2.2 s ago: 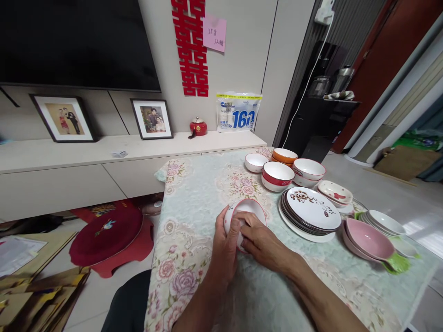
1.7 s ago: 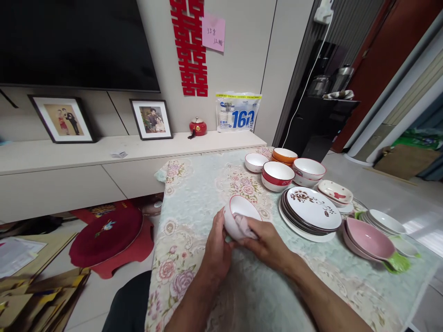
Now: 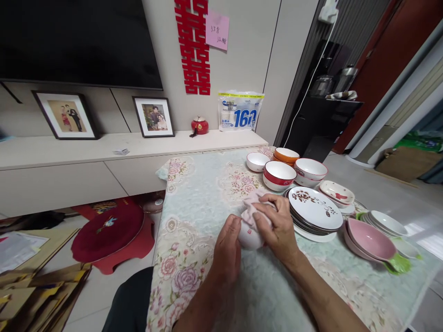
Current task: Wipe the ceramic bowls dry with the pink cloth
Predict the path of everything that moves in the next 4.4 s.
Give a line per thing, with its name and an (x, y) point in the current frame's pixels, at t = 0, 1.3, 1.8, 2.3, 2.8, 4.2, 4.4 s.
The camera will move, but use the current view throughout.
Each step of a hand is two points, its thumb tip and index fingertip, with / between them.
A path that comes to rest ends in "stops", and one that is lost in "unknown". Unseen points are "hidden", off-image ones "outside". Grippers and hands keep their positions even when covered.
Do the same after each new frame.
white ceramic bowl with red rim and flower pattern: (250, 230) (236, 212) (259, 223) (257, 226) (263, 233) (237, 216) (237, 215)
pink cloth: (252, 209) (257, 204) (269, 197) (268, 197) (272, 203) (252, 208) (256, 208)
left hand: (242, 226)/(238, 226) (226, 208)/(226, 199) (251, 224)/(256, 216) (244, 221)/(251, 223) (251, 227)/(252, 231) (229, 210)/(235, 200) (231, 212)/(235, 203)
right hand: (257, 213)/(250, 206) (260, 203)/(254, 195) (276, 202)/(267, 198) (278, 196)/(264, 193) (276, 198)/(270, 208) (256, 216)/(249, 211) (260, 213)/(253, 211)

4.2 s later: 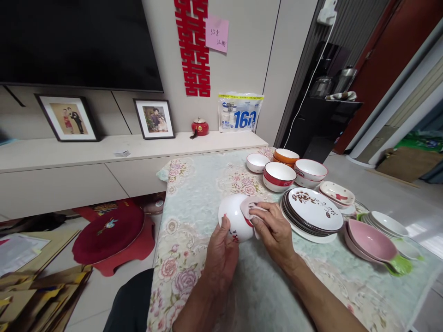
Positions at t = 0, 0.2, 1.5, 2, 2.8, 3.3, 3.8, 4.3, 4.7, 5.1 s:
white ceramic bowl with red rim and flower pattern: (237, 218) (237, 216) (233, 217) (251, 222) (222, 207) (240, 211) (258, 155) (259, 156) (256, 159) (256, 155)
pink cloth: (252, 209) (256, 210) (242, 209) (272, 221) (241, 242) (246, 231) (250, 219) (255, 225) (255, 226) (267, 234)
left hand: (229, 212)/(235, 202) (230, 213)/(235, 204) (218, 217)/(229, 205) (229, 216)/(240, 209) (207, 208)/(211, 198) (250, 235)/(248, 243) (250, 231)/(242, 207) (258, 247)/(250, 220) (263, 249)/(251, 220) (261, 249)/(266, 238)
right hand: (256, 218)/(249, 213) (259, 214)/(253, 212) (247, 225)/(242, 207) (272, 198)/(260, 198) (248, 227)/(252, 231) (256, 228)/(250, 232) (264, 168)/(265, 170) (254, 158)/(257, 154) (254, 164)/(257, 159) (247, 171)/(244, 169)

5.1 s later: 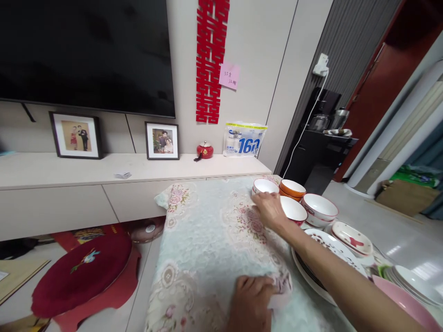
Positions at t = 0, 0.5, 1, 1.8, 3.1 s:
pink cloth: (280, 288) (280, 329) outside outside hidden
right hand: (256, 207)/(253, 204) (264, 296)/(253, 288) (266, 306)/(255, 291) (303, 292)/(311, 262) (279, 261)/(272, 250)

